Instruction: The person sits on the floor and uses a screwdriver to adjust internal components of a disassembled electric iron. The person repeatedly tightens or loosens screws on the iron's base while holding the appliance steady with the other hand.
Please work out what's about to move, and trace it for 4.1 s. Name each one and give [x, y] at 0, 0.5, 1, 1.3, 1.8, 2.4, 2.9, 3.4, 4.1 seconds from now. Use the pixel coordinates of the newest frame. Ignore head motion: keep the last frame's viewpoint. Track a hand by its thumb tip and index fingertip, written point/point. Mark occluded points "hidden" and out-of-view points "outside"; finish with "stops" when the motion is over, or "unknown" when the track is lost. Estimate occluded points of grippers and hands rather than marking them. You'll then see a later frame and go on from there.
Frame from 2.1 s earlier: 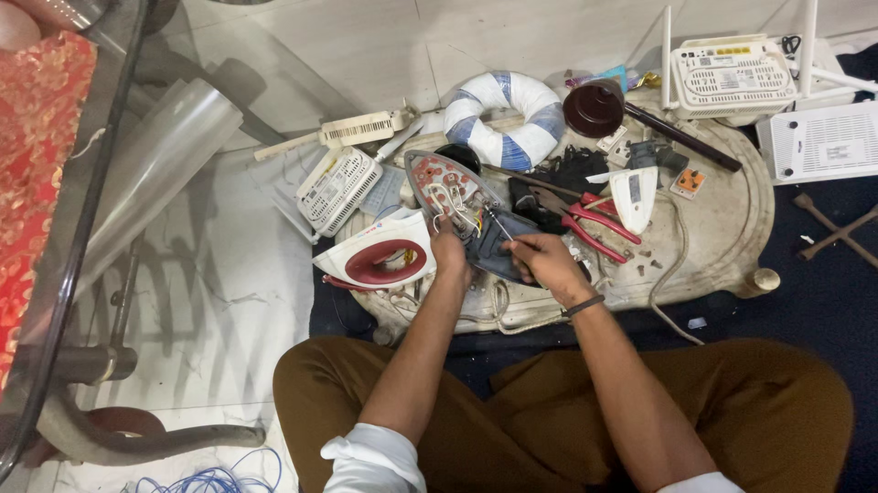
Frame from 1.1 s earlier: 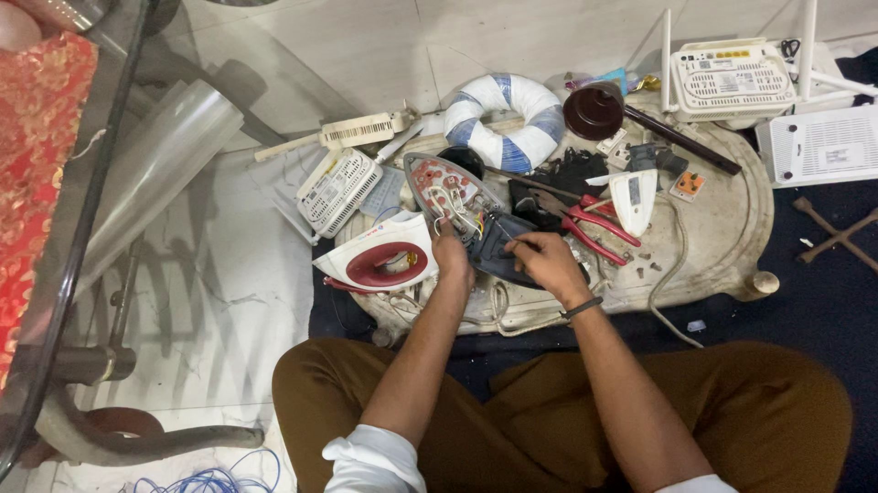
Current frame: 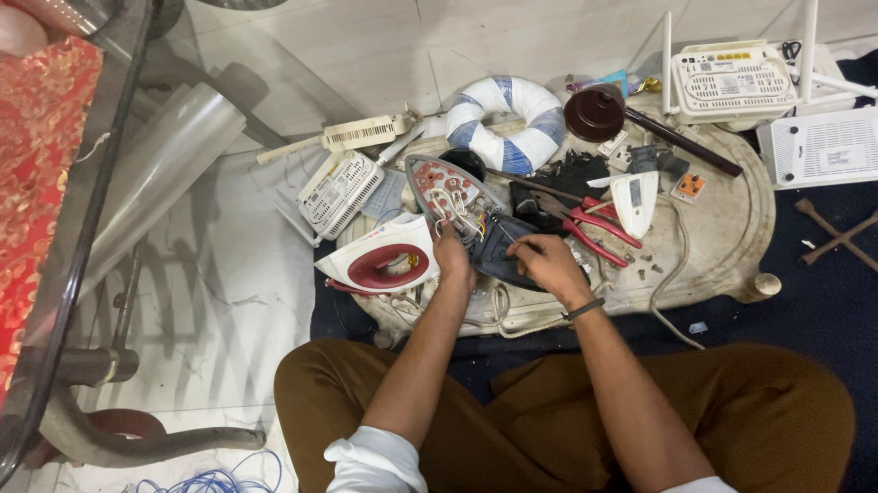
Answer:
right hand: [516, 248]/[509, 254] [515, 248]/[507, 253] [511, 250]/[515, 236] [511, 242]/[511, 240] [507, 253]/[510, 247] [502, 243]/[510, 233] [512, 239]/[496, 238] [514, 246]/[507, 255] [515, 243]/[504, 256]

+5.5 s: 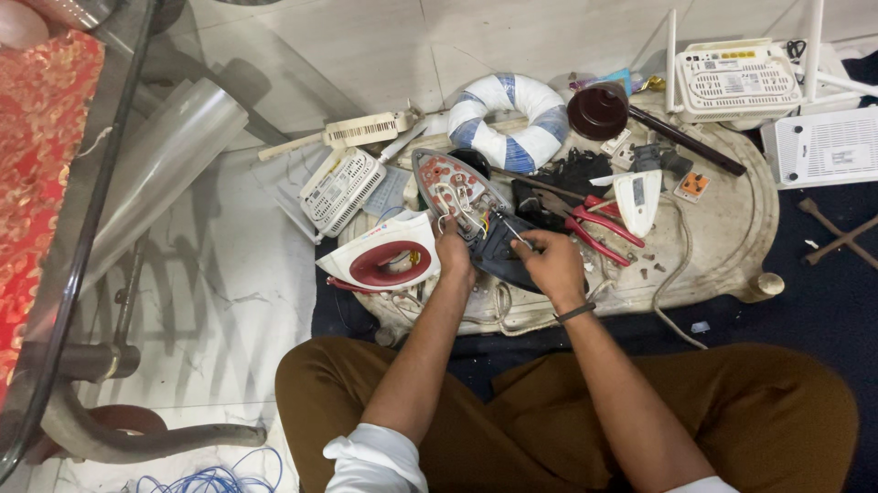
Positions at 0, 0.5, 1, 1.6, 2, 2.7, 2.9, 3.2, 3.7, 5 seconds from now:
right hand: [514, 244]/[522, 238] [515, 244]/[504, 252] stops

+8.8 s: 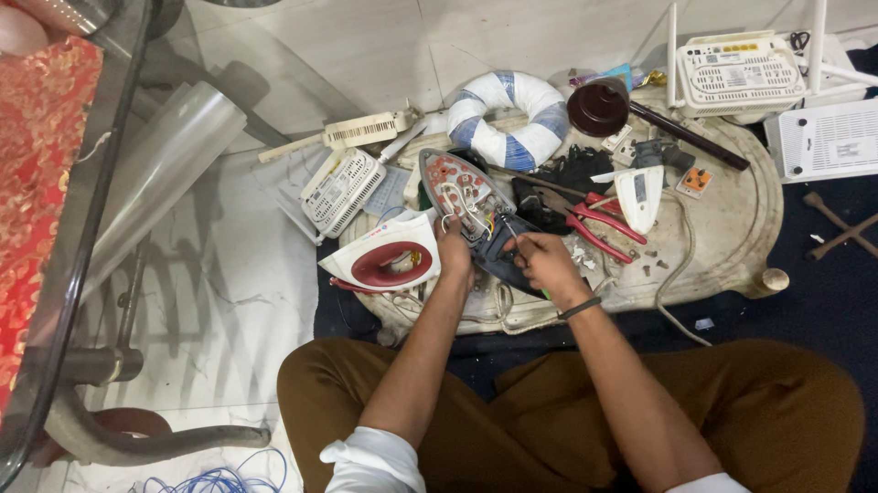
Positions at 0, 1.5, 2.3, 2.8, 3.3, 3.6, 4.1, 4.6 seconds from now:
green-handled screwdriver: [525, 255] [515, 265] [513, 266] [512, 260] [512, 261] [515, 266] [517, 246] [532, 236]
right hand: [519, 242]/[508, 253] [506, 245]/[500, 256] [507, 247]/[501, 258] [506, 243]/[496, 257] [504, 247]/[495, 259] [507, 243]/[496, 251] [512, 243]/[516, 252] [518, 227]/[520, 229]

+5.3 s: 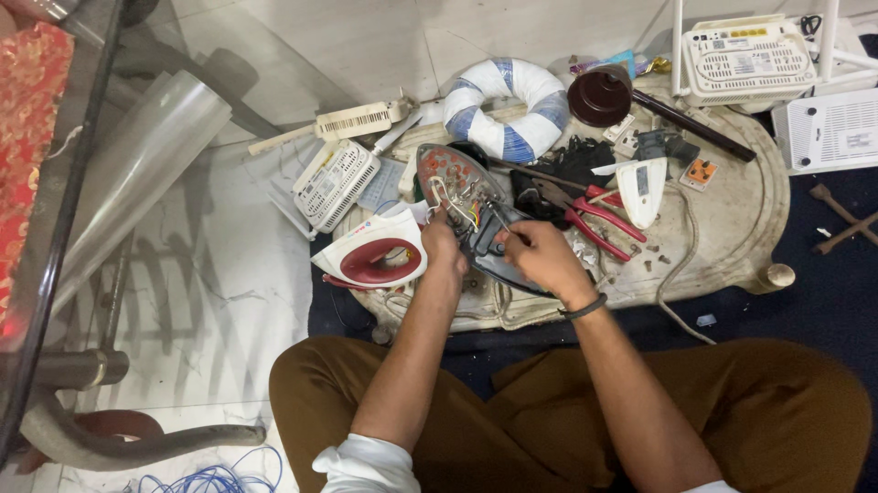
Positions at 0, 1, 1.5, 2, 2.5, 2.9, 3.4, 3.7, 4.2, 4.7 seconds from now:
green-handled screwdriver: [519, 241] [524, 237] [540, 228] [543, 230] [531, 230] [524, 242] stops
left hand: [440, 206]/[450, 197] [446, 211]/[454, 205] [459, 204]/[466, 201] [457, 205]/[468, 203] [449, 208]/[458, 206] stops
right hand: [507, 241]/[499, 244] [506, 228]/[502, 226] [529, 226]/[540, 232] [529, 233]/[544, 240] [525, 220]/[518, 228] [518, 232]/[512, 238] stops

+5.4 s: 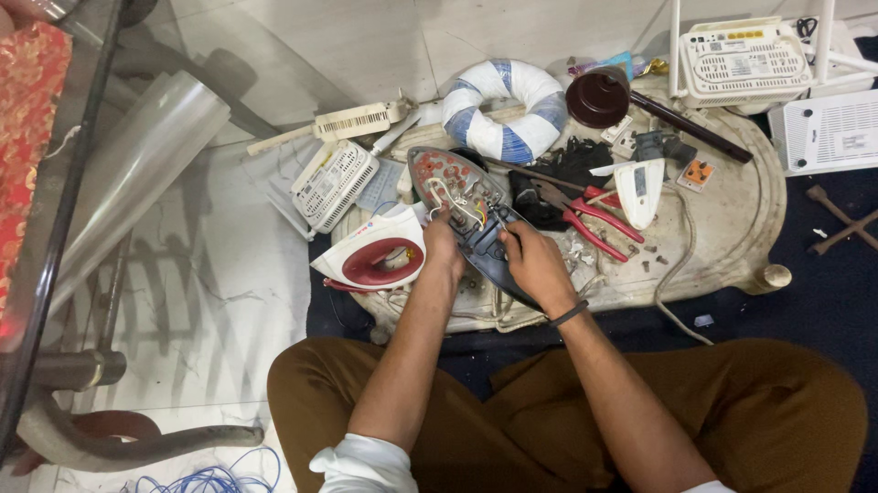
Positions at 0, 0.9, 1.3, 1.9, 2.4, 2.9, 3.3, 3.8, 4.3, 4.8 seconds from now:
green-handled screwdriver: [513, 242] [510, 247] [514, 257] [517, 240] [520, 230] [524, 247] [529, 251] [531, 244] [526, 230] [530, 252]
right hand: [504, 234]/[508, 231] [502, 233]/[494, 237] [503, 234]/[491, 244] [508, 233]/[503, 236] [524, 235]/[522, 232] [509, 247]/[505, 235] [515, 245]/[504, 232] [517, 242]/[517, 229] [526, 236]/[521, 222] [521, 235]/[509, 241]

